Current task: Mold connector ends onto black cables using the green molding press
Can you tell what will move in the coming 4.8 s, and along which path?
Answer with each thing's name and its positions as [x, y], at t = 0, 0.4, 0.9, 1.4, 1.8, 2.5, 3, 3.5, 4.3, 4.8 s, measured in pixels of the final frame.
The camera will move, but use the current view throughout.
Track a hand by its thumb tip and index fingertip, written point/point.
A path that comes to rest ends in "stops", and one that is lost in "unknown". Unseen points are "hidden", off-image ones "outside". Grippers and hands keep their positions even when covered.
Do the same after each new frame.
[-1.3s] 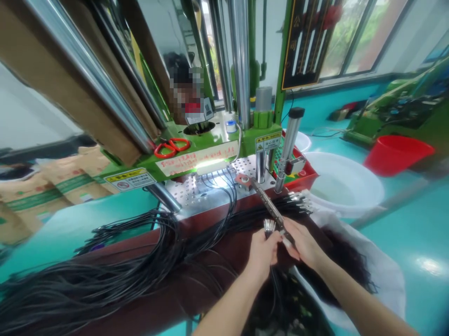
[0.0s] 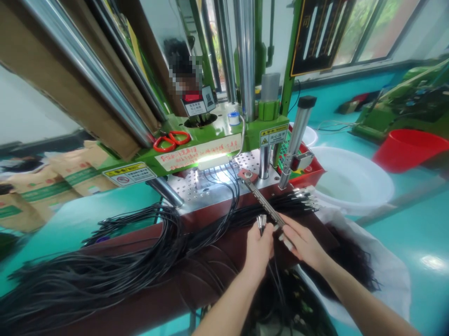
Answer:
metal connector fixture bar: [270, 212] [268, 208] [267, 210] [266, 214] [267, 211] [258, 220] [261, 218] [257, 222] [258, 225] [268, 223]
left hand: [270, 220]/[268, 229] [274, 220]/[268, 229] [271, 221]/[266, 230] [266, 218]/[264, 228] [250, 214]/[252, 224] [259, 219]/[258, 231] [247, 214]/[248, 225] [250, 218]/[251, 229] [243, 216]/[246, 227] [248, 218]/[250, 221]
right hand: [283, 224]/[276, 214] [284, 222]/[276, 214] [284, 223]/[275, 215] [280, 227]/[272, 216] [281, 222]/[275, 214] [278, 233]/[268, 220] [279, 226]/[271, 218] [278, 233]/[267, 222] [282, 235]/[269, 222] [291, 231]/[279, 224]

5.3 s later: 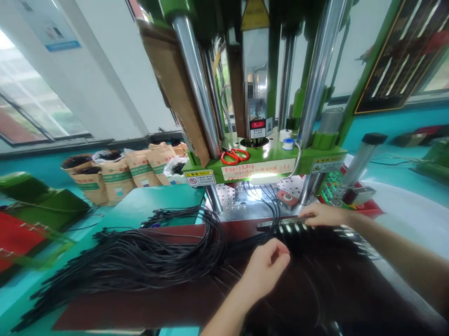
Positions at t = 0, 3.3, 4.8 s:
metal connector fixture bar: [286, 222] [269, 220] [269, 220]
bunch of black cables with connectors: [272, 213] [283, 216] [208, 222]
left hand: [286, 255]/[289, 258] [287, 208]/[292, 209] [195, 197]/[193, 212]
right hand: [307, 224]/[302, 226] [284, 177]/[284, 183] unknown

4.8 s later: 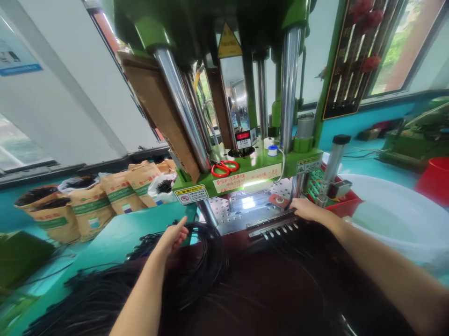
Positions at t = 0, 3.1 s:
metal connector fixture bar: [272, 224] [252, 195]
bunch of black cables with connectors: [288, 254] [265, 229]
left hand: [189, 215]/[188, 230] [240, 203]/[240, 201]

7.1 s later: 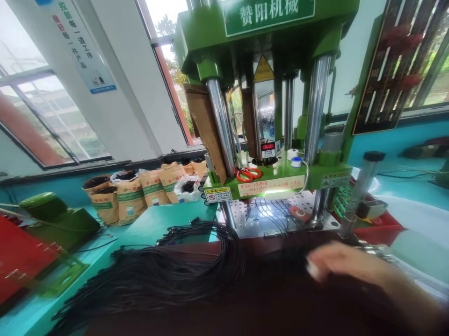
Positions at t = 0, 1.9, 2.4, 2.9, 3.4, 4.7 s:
bunch of black cables with connectors: hidden hidden hidden hidden [325, 252] [334, 261]

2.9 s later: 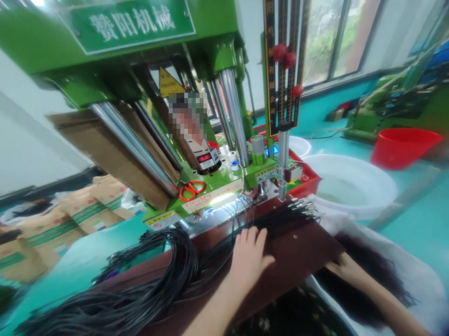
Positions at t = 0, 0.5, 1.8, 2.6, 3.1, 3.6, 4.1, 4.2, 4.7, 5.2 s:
bunch of black cables with connectors: hidden [268, 219] [265, 230] [279, 285] [275, 280] [276, 267] [292, 278] [291, 277] [289, 271] [269, 257]
left hand: [270, 259]/[265, 233] [266, 223]/[267, 223] [267, 234]/[265, 245] [277, 272]/[283, 281] [270, 249]/[277, 259] [272, 239]/[280, 244] [307, 250]/[311, 257] [306, 249]/[308, 255] [295, 233]/[298, 239] [265, 219]/[267, 225]

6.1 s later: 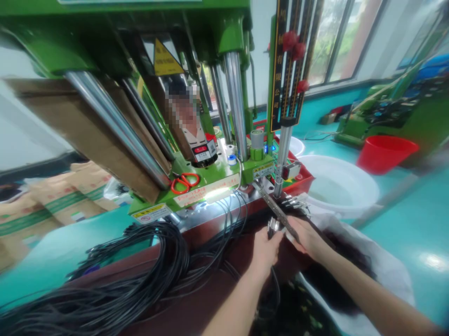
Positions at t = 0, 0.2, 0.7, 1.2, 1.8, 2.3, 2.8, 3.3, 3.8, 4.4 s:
metal connector fixture bar: [276, 210] [275, 210] [271, 212] [270, 211] [272, 212] [269, 214] [272, 217] [269, 219] stops
left hand: [284, 228]/[277, 236] [284, 229]/[277, 236] [274, 225]/[274, 233] [279, 226]/[275, 234] [258, 218]/[261, 227] [271, 224]/[267, 233] [251, 218]/[258, 224] [264, 222]/[262, 231] [261, 220]/[262, 231] [256, 216]/[256, 238]
right hand: [288, 215]/[286, 231] [286, 218]/[282, 229] [283, 222]/[276, 218] [284, 222]/[278, 217] [284, 223]/[277, 218] [284, 225]/[276, 220] [284, 226]/[276, 221] stops

